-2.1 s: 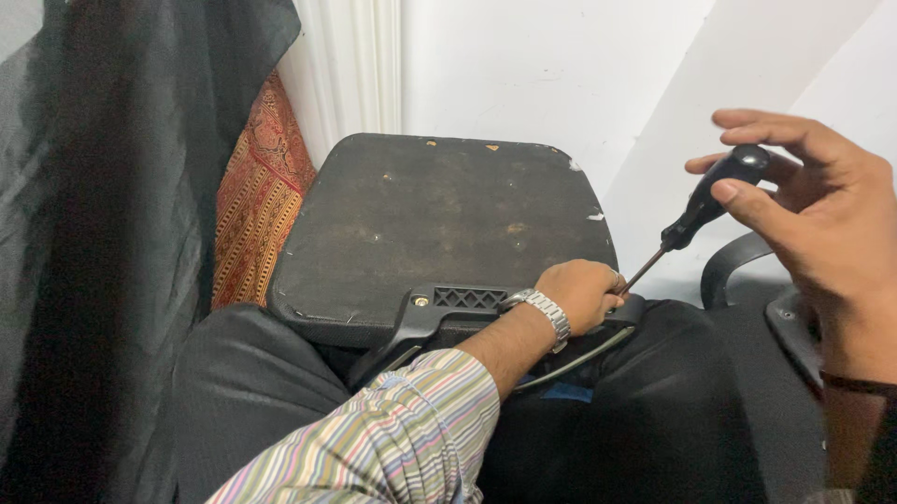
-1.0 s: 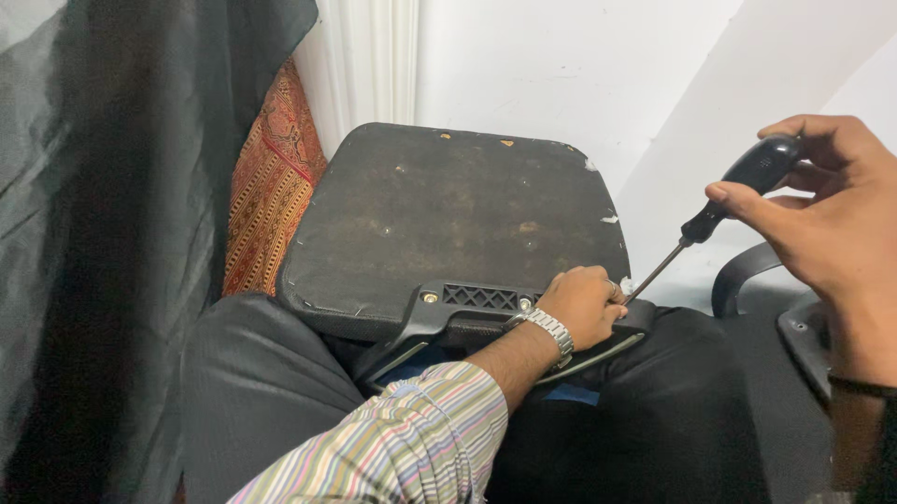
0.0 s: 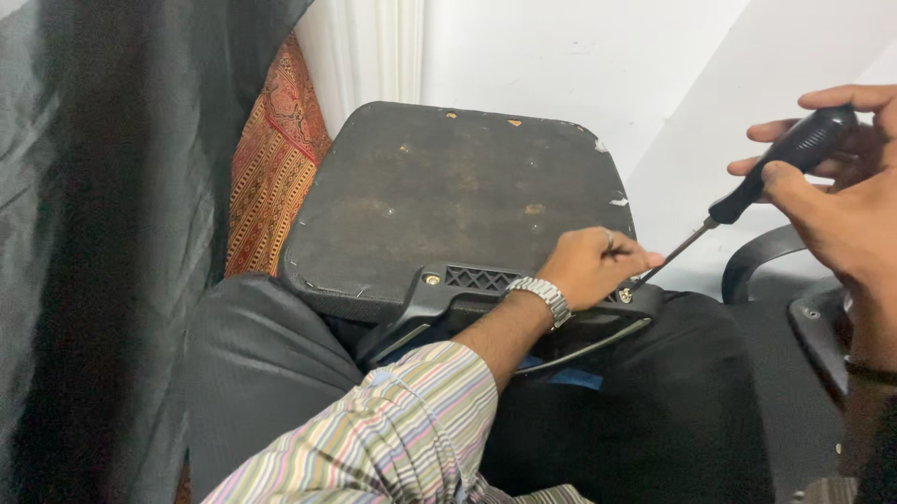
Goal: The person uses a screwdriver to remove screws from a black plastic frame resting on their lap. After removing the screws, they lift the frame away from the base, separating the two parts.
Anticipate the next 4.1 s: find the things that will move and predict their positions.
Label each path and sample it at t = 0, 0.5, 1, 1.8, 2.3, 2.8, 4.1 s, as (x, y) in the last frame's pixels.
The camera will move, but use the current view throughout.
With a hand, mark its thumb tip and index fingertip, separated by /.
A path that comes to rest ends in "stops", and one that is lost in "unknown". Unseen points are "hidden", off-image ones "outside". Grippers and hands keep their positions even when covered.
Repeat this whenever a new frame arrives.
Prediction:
black-handled screwdriver: (743, 197) (730, 173) (733, 171) (724, 194) (729, 177) (726, 184) (727, 197)
left hand: (659, 264)/(639, 260) (735, 200)/(724, 180) (721, 208)/(716, 176) (720, 241)/(701, 211) (731, 206)/(720, 170) (731, 219)/(722, 168) (718, 231)/(715, 178)
right hand: (773, 164)/(807, 97) (756, 167)/(801, 109) (746, 166)/(807, 104) (723, 160)/(769, 113) (723, 157)/(764, 110) (740, 147)/(772, 108) (725, 165)/(759, 121)

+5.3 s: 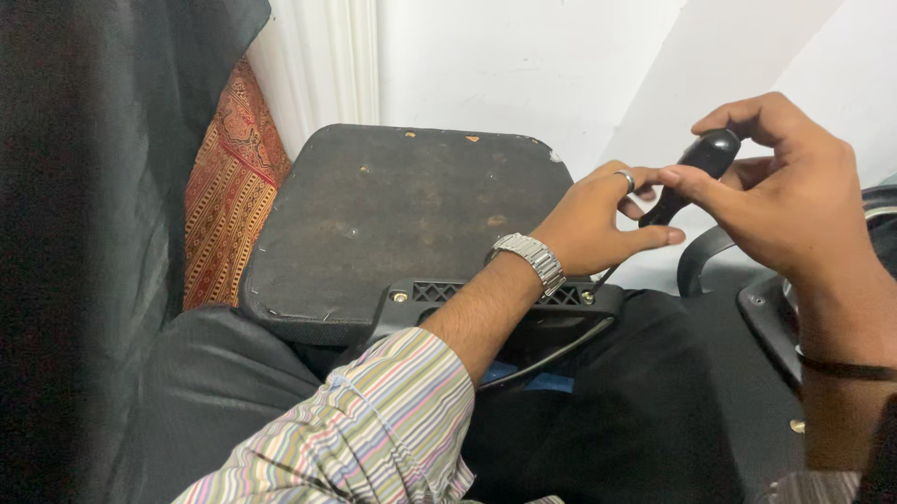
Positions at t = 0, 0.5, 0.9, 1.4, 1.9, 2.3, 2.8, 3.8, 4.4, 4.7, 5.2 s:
black-handled screwdriver: (673, 200) (680, 200) (679, 212) (673, 210) (671, 205) (668, 208) (664, 204) (701, 186) (677, 204) (663, 203) (682, 215)
left hand: (676, 240)/(667, 181) (665, 237)/(661, 186) (599, 300)/(592, 298) (598, 299)/(592, 298) (605, 316)/(591, 298) (606, 301)/(585, 301) (602, 303)/(591, 300) (702, 220)/(692, 191) (625, 273)/(617, 272) (620, 274)/(612, 271) (619, 291)/(617, 279)
right hand: (676, 171)/(705, 129) (680, 184)/(703, 132) (684, 170)/(734, 128) (691, 182)/(729, 127) (681, 176)/(723, 122) (672, 173)/(723, 128) (663, 176)/(725, 128) (705, 160)/(761, 128) (686, 152)/(715, 142) (675, 146)/(678, 141) (714, 161)/(717, 134)

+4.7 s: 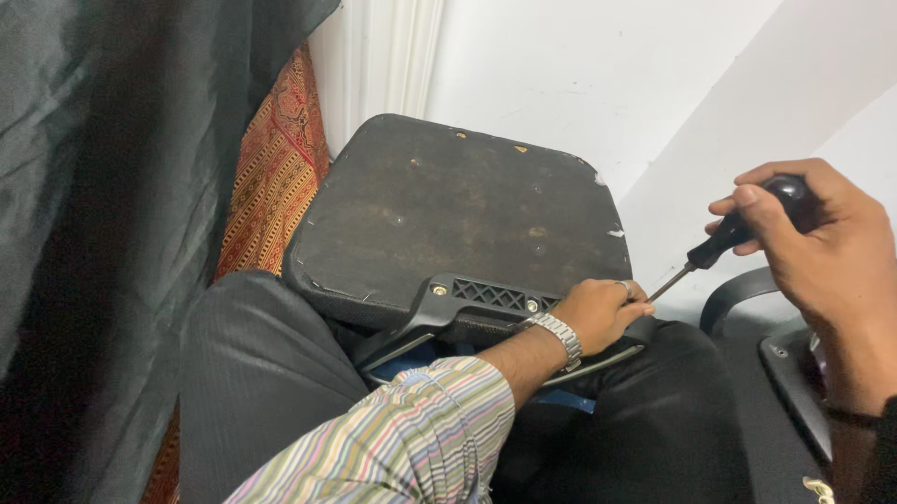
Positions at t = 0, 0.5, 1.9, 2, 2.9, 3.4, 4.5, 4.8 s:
black-handled screwdriver: (719, 244) (738, 259) (732, 251) (731, 255) (720, 251) (696, 247) (701, 250) (709, 248)
left hand: (651, 306)/(642, 301) (647, 322)/(646, 310) (632, 320)/(639, 306) (630, 324)/(635, 312) (627, 335)/(627, 328) (617, 326)/(624, 323) (666, 326)/(636, 303) (746, 275)/(725, 244)
right hand: (744, 190)/(745, 185) (782, 211)/(788, 185) (778, 222)/(798, 168) (780, 228)/(799, 165) (763, 219)/(789, 173) (753, 194)/(735, 174) (734, 220)/(758, 186) (738, 218)/(778, 187)

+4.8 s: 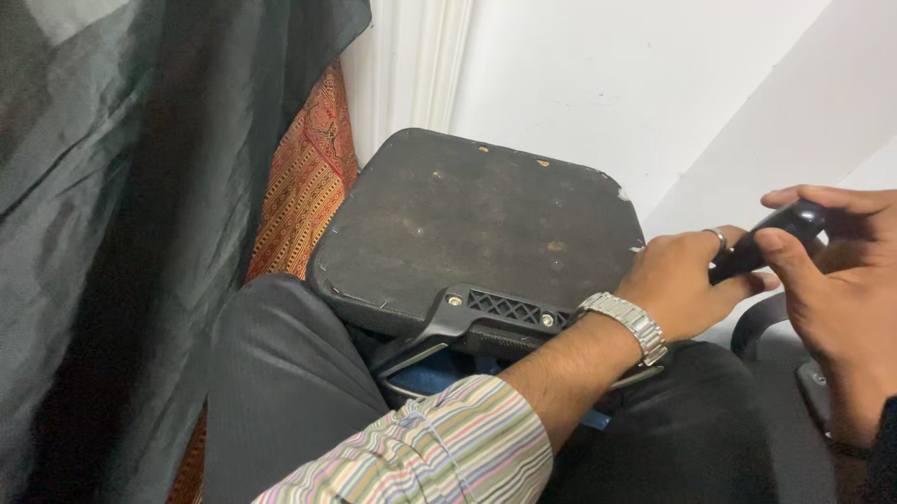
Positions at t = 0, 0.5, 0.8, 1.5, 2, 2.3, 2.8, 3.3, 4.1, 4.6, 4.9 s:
black-handled screwdriver: (734, 260) (714, 250) (700, 245) (730, 253) (729, 233) (727, 249) (720, 260) (729, 255) (747, 260) (747, 256) (748, 267)
left hand: (773, 289)/(752, 257) (744, 268)/(713, 250) (723, 268)/(695, 251) (633, 316)/(650, 302) (736, 267)/(708, 253) (716, 298)/(691, 281) (658, 342)/(668, 336) (656, 333)/(662, 326) (649, 328)/(658, 328) (749, 292)/(733, 256) (747, 296)/(729, 257)
right hand: (766, 231)/(809, 201) (729, 215)/(774, 193) (701, 224)/(739, 176) (739, 230)/(798, 175) (744, 212)/(812, 170) (752, 228)/(818, 155) (736, 247)/(757, 176) (758, 235)/(821, 146) (768, 253)/(814, 180) (765, 242)/(810, 193) (760, 236)/(840, 204)

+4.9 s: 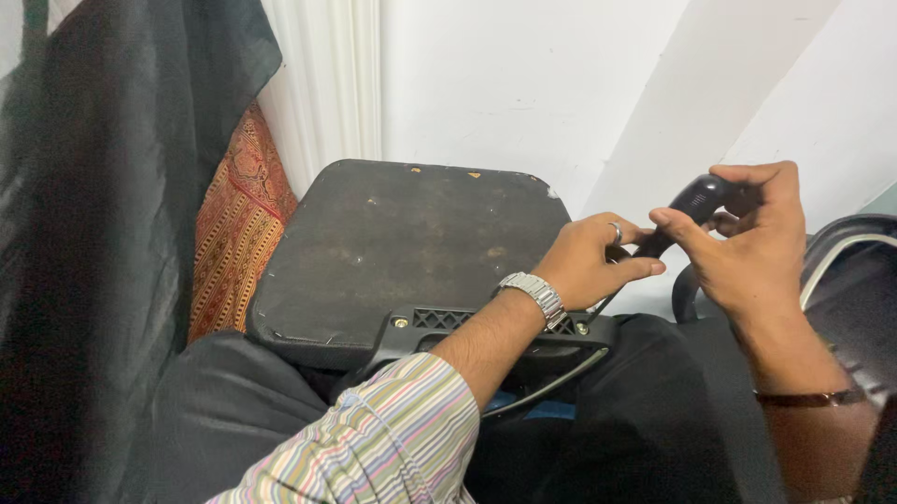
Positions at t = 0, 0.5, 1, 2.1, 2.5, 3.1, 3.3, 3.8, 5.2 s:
left hand: (665, 268)/(646, 235) (634, 297)/(637, 270) (614, 331)/(615, 322) (649, 287)/(609, 269) (659, 240)/(645, 224) (662, 260)/(643, 239) (659, 257)/(647, 233) (665, 269)/(647, 241) (606, 329)/(589, 323)
right hand: (662, 211)/(719, 172) (673, 223)/(723, 178) (672, 223)/(701, 170) (656, 218)/(694, 156) (664, 218)/(693, 155) (673, 207)/(697, 160) (672, 209)/(700, 159) (688, 206)/(686, 185) (686, 202)/(691, 156)

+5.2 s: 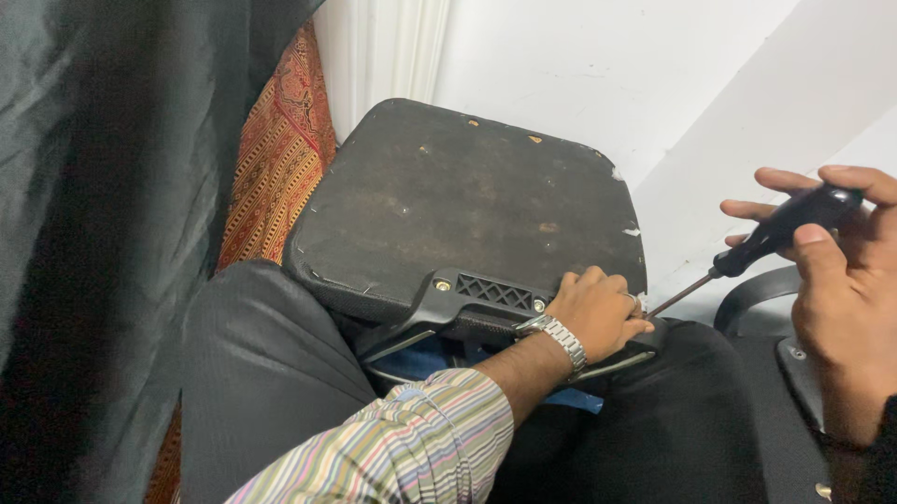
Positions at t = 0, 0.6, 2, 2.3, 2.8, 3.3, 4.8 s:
black-handled screwdriver: (748, 251) (743, 249) (737, 247) (719, 240) (718, 240) (732, 237) (716, 245)
left hand: (649, 333)/(629, 322) (648, 334)/(633, 322) (646, 331)/(632, 310) (645, 333)/(631, 315) (644, 335)/(630, 325) (653, 335)/(633, 312) (732, 279)/(709, 246)
right hand: (803, 217)/(828, 165) (802, 225)/(817, 161) (770, 225)/(839, 150) (737, 216)/(778, 156) (738, 219)/(769, 157) (743, 202)/(817, 150) (743, 216)/(803, 173)

